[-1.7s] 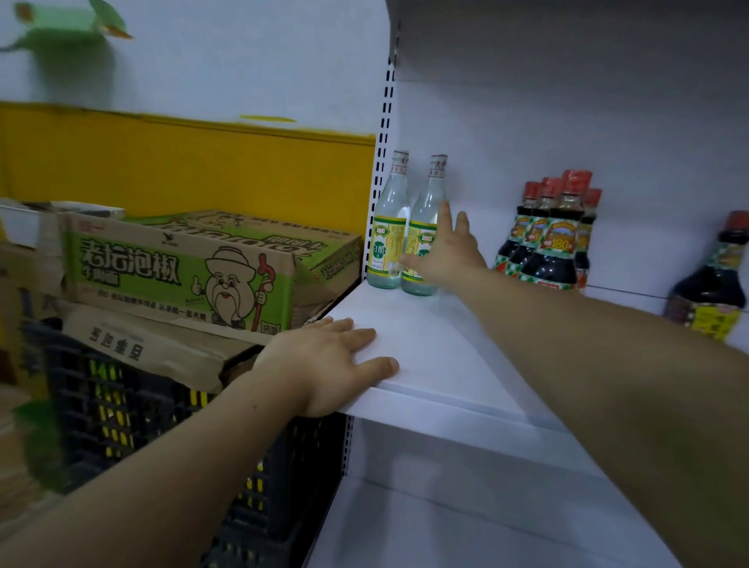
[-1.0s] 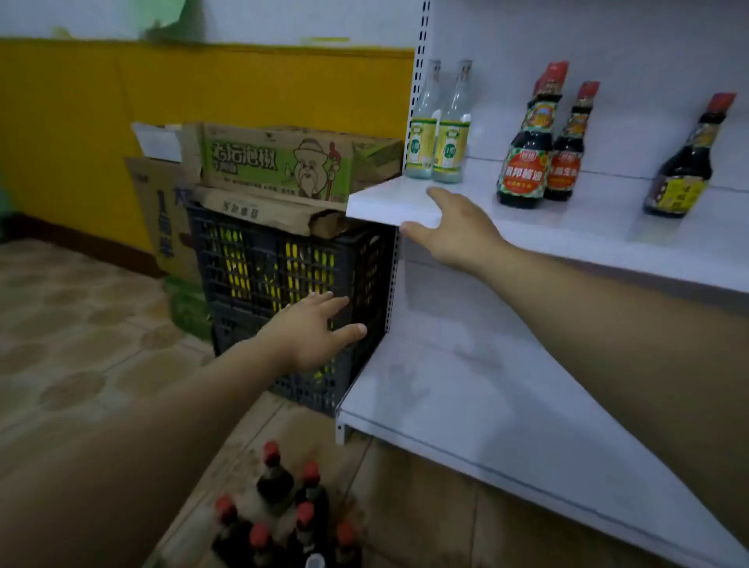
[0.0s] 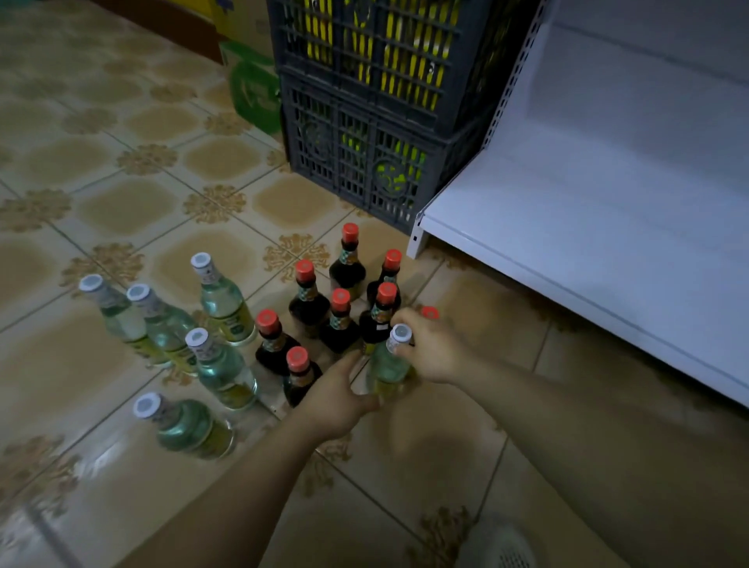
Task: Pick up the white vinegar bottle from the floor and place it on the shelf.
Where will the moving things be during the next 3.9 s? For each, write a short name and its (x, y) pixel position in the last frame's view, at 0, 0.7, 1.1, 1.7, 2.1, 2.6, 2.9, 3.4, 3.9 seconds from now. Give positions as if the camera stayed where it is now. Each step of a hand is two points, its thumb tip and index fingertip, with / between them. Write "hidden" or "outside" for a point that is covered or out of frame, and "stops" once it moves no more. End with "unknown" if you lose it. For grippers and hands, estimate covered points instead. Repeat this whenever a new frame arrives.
clear white vinegar bottle: (390, 363) (407, 279) (402, 282) hidden hidden outside outside outside outside
left hand: (385, 395)/(363, 342) (408, 370)/(391, 289) (392, 358)/(395, 299) outside unknown
right hand: (391, 342)/(393, 330) (414, 187)/(414, 182) (401, 218)/(401, 220) unknown

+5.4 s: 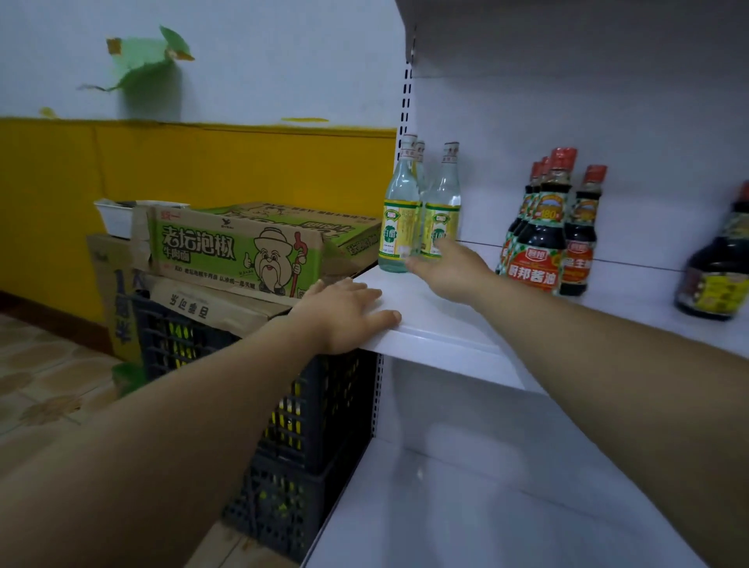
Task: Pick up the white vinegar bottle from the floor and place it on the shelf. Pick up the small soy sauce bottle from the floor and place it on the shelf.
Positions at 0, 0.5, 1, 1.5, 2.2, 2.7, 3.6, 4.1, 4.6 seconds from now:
left hand: (398, 311)/(383, 287) outside/(200, 500) outside outside outside outside unknown
right hand: (404, 254)/(427, 241) (250, 437)/(300, 375) outside outside outside outside unknown

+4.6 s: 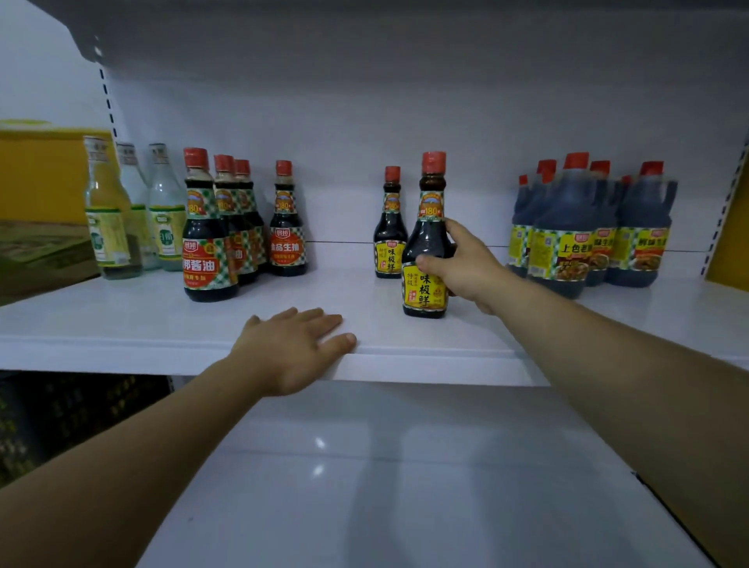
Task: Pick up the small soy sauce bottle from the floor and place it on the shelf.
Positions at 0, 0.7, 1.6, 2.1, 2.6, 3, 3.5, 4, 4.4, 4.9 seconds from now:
small yellow-label soy sauce bottle: (427, 246) (426, 235) (409, 230) (398, 229) stops
left hand: (350, 333)/(340, 312) (352, 326)/(348, 310) (353, 333)/(353, 305) (352, 333)/(352, 305) (355, 332)/(347, 310) (319, 371)/(308, 327) outside outside outside outside
right hand: (416, 258)/(425, 223) (420, 242)/(432, 220) (403, 238)/(424, 212) (392, 238)/(413, 212) (403, 255)/(425, 238) (356, 293)/(382, 271) outside/(63, 360) outside outside outside

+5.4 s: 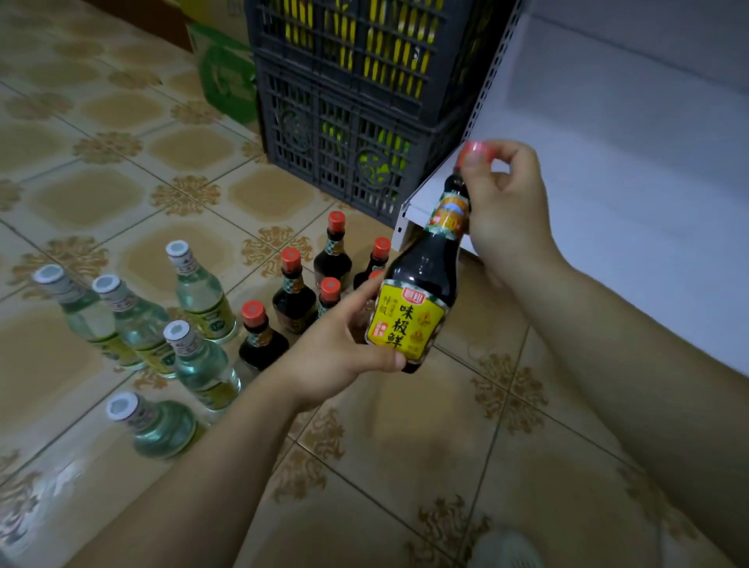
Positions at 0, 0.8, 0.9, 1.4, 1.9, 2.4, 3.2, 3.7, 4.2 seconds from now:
small yellow-label soy sauce bottle: (421, 275) outside outside hidden hidden outside outside outside outside
left hand: (404, 364)/(393, 274) (723, 103)/outside outside unknown
right hand: (465, 143)/(473, 142) outside unknown

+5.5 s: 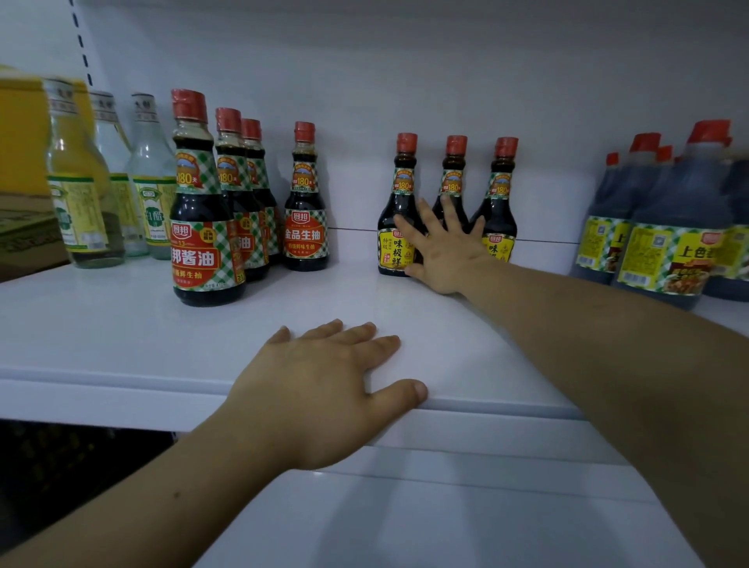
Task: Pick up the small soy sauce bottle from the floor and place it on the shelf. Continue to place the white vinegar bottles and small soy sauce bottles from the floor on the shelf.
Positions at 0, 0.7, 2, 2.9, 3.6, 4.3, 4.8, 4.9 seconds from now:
clear white vinegar bottle: hidden hidden hidden hidden hidden outside (37, 199) (57, 195)
left hand: (429, 385)/(407, 317) (316, 449)/(307, 353) unknown
right hand: (402, 266)/(397, 214) (370, 302)/(411, 261) unknown

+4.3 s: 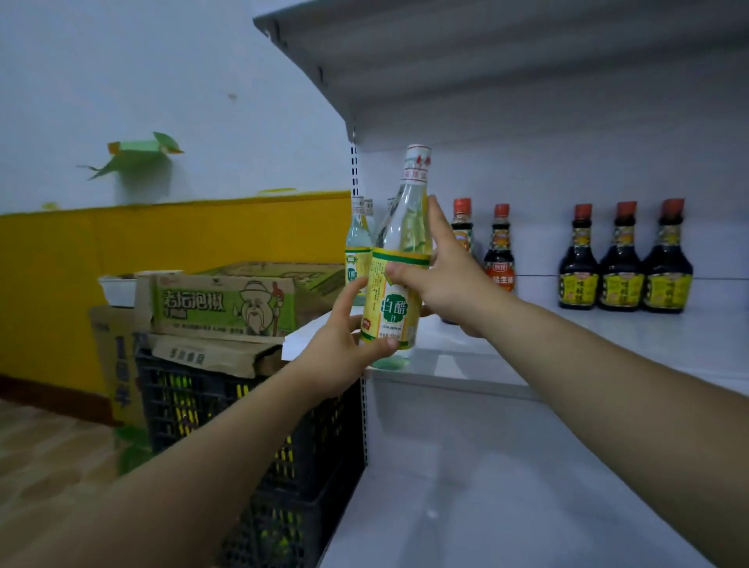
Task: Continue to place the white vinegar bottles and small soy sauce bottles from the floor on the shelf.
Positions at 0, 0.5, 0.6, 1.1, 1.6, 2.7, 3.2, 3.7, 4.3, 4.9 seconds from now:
clear white vinegar bottle: (399, 267) (386, 263) (384, 260) (390, 256) (387, 253) (385, 252) (385, 252) hidden hidden hidden
left hand: (396, 343)/(369, 278) (358, 330)/(355, 322) (356, 330)/(355, 322) (355, 329)/(356, 318) (355, 330)/(357, 317) (356, 327)/(354, 318) (276, 487)/(254, 435) outside outside unknown
right hand: (384, 269)/(425, 192) (373, 261)/(401, 208) (371, 261)/(398, 210) (381, 257)/(404, 224) (379, 255)/(402, 225) (363, 274)/(390, 246) (305, 354)/(336, 316) outside outside outside

